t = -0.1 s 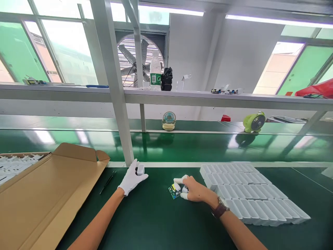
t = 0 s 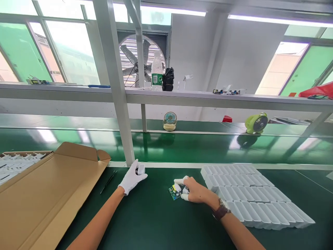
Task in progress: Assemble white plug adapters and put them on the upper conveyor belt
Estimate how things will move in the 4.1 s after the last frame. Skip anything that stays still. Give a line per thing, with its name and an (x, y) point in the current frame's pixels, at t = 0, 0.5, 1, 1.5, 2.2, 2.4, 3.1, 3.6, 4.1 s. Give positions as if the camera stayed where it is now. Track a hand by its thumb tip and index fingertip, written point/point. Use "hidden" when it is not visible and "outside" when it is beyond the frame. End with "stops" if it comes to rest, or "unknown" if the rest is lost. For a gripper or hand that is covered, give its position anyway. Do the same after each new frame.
white plastic adapter housing: (140, 169) (149, 175) (160, 189) (160, 190) (160, 192) (161, 193) stops
circuit board with white plug cap: (175, 191) (172, 178) (169, 186) (169, 187) (167, 188) (168, 188) (168, 188) (167, 188) (170, 190)
left hand: (146, 173)/(139, 160) (155, 181)/(151, 167) (162, 196)/(163, 177) (162, 196)/(165, 177) (164, 200)/(166, 179) (164, 200)/(166, 180) (165, 198)/(167, 180) (165, 197)/(167, 180) (165, 198)/(170, 183)
right hand: (185, 196)/(175, 182) (179, 186)/(174, 170) (178, 194)/(171, 180) (176, 196)/(171, 180) (175, 196)/(170, 181) (176, 197)/(169, 181) (175, 196)/(168, 183) (175, 196)/(167, 183) (171, 202)/(173, 179)

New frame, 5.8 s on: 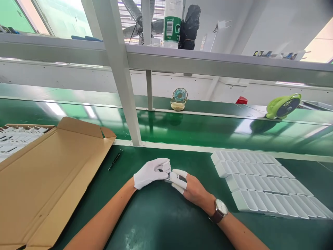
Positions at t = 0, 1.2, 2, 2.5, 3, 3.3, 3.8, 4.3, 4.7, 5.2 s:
white plastic adapter housing: (170, 178) (175, 176) (174, 181) (174, 176) (168, 179) (169, 178) (172, 175) (178, 167) (176, 172) (176, 172)
circuit board with white plug cap: (169, 173) (167, 171) (169, 172) (171, 167) (168, 171) (168, 171) (166, 173) (183, 157) (178, 166) (178, 166)
left hand: (168, 175)/(169, 161) (168, 185)/(172, 168) (170, 184)/(174, 172) (168, 173)/(169, 164) (159, 157)/(162, 152) (168, 170)/(169, 161) (166, 166)/(167, 167) (172, 178)/(171, 157) (176, 182)/(175, 162) (175, 181)/(175, 162)
right hand: (176, 186)/(169, 177) (181, 182)/(178, 171) (178, 184)/(173, 173) (176, 184)/(170, 174) (175, 180)/(167, 173) (173, 183)/(168, 174) (173, 182)/(169, 170) (184, 166)/(178, 163) (181, 169)/(174, 169) (181, 169)/(172, 169)

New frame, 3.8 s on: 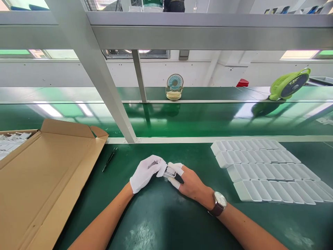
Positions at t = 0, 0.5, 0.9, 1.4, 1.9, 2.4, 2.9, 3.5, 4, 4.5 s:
white plastic adapter housing: (170, 172) (175, 165) (173, 170) (173, 169) (171, 167) (167, 166) (168, 174) (174, 168) (172, 168) (170, 171)
circuit board with white plug cap: (162, 170) (181, 153) (175, 162) (175, 162) (170, 161) (165, 161) (167, 167) (176, 157) (175, 162) (175, 162)
left hand: (161, 164)/(163, 164) (170, 176)/(167, 153) (173, 179)/(172, 158) (172, 178)/(171, 158) (170, 175)/(170, 158) (166, 172)/(166, 155) (153, 160)/(158, 149) (174, 181)/(171, 156) (174, 178)/(172, 158) (170, 171)/(173, 160)
right hand: (171, 179)/(166, 166) (181, 162)/(174, 158) (178, 165)/(170, 166) (178, 166)/(169, 167) (177, 166)/(167, 171) (175, 176)/(168, 169) (174, 177)/(166, 170) (180, 161)/(173, 163) (177, 164)/(172, 167) (177, 166)/(170, 170)

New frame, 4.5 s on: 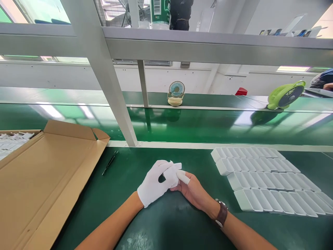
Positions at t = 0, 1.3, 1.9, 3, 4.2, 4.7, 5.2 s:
white plastic adapter housing: (172, 176) (185, 175) (180, 169) (144, 169) (159, 179) (161, 182) (161, 184)
circuit board with white plug cap: (176, 167) (179, 168) (173, 162) (145, 163) (162, 173) stops
black tweezers: (110, 163) (125, 158) (223, 164) (182, 178) (182, 190) (179, 192) (175, 188)
left hand: (171, 177)/(174, 165) (118, 165)/(117, 158) (178, 172)/(163, 154) (143, 160)/(151, 165) (159, 165)/(167, 172) (159, 166)/(165, 173) (159, 166)/(162, 176)
right hand: (178, 171)/(171, 175) (182, 198)/(174, 191) (210, 164)/(207, 156) (176, 177)/(173, 169) (173, 190)/(168, 185) (172, 192)/(166, 188) (171, 190)/(163, 189)

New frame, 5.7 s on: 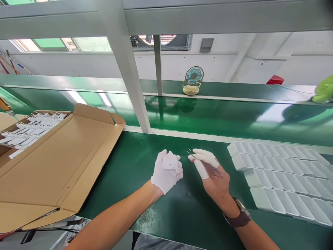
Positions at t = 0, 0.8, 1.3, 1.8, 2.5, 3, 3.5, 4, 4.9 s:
black tweezers: (198, 158) (202, 165) (199, 167) (202, 168) (206, 165) (201, 167) (195, 171) (195, 171) (193, 171)
left hand: (167, 150)/(178, 158) (168, 149)/(180, 158) (166, 149)/(177, 158) (168, 149)/(177, 158) (168, 148)/(177, 157) (166, 146)/(176, 154) (168, 149)/(178, 158) (170, 150)/(178, 159) (173, 154)/(176, 162)
right hand: (199, 163)/(196, 158) (192, 162)/(191, 152) (191, 165)/(187, 157) (191, 166)/(191, 156) (193, 161)/(189, 161) (191, 166)/(187, 160) (186, 171)/(180, 164) (186, 171)/(180, 166) (184, 175)/(177, 171)

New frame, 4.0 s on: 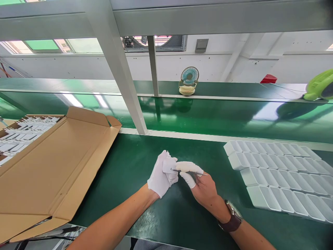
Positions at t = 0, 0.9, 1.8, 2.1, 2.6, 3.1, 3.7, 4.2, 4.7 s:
white plastic adapter housing: (169, 167) (168, 171) (173, 169) (172, 169) (169, 161) (177, 167) (176, 168) (176, 168) (179, 165)
circuit board with white plug cap: (169, 159) (168, 161) (173, 161) (173, 161) (170, 154) (177, 159) (175, 161) (175, 161) (178, 161)
black tweezers: (190, 173) (187, 174) (191, 171) (199, 166) (201, 160) (167, 170) (134, 145) (128, 147) (123, 149)
left hand: (166, 152)/(174, 161) (169, 156)/(172, 164) (170, 155)/(175, 167) (171, 155)/(180, 164) (183, 164)/(177, 154) (175, 166)/(175, 160) (139, 148)/(135, 151) (133, 152)/(128, 145) (176, 169)/(182, 155)
right hand: (182, 173)/(176, 168) (180, 177)/(173, 174) (177, 175)/(179, 162) (190, 162)/(186, 157) (195, 160)/(189, 154) (184, 187)/(192, 164) (194, 172)/(200, 152) (184, 167)/(185, 150) (180, 171)/(183, 154)

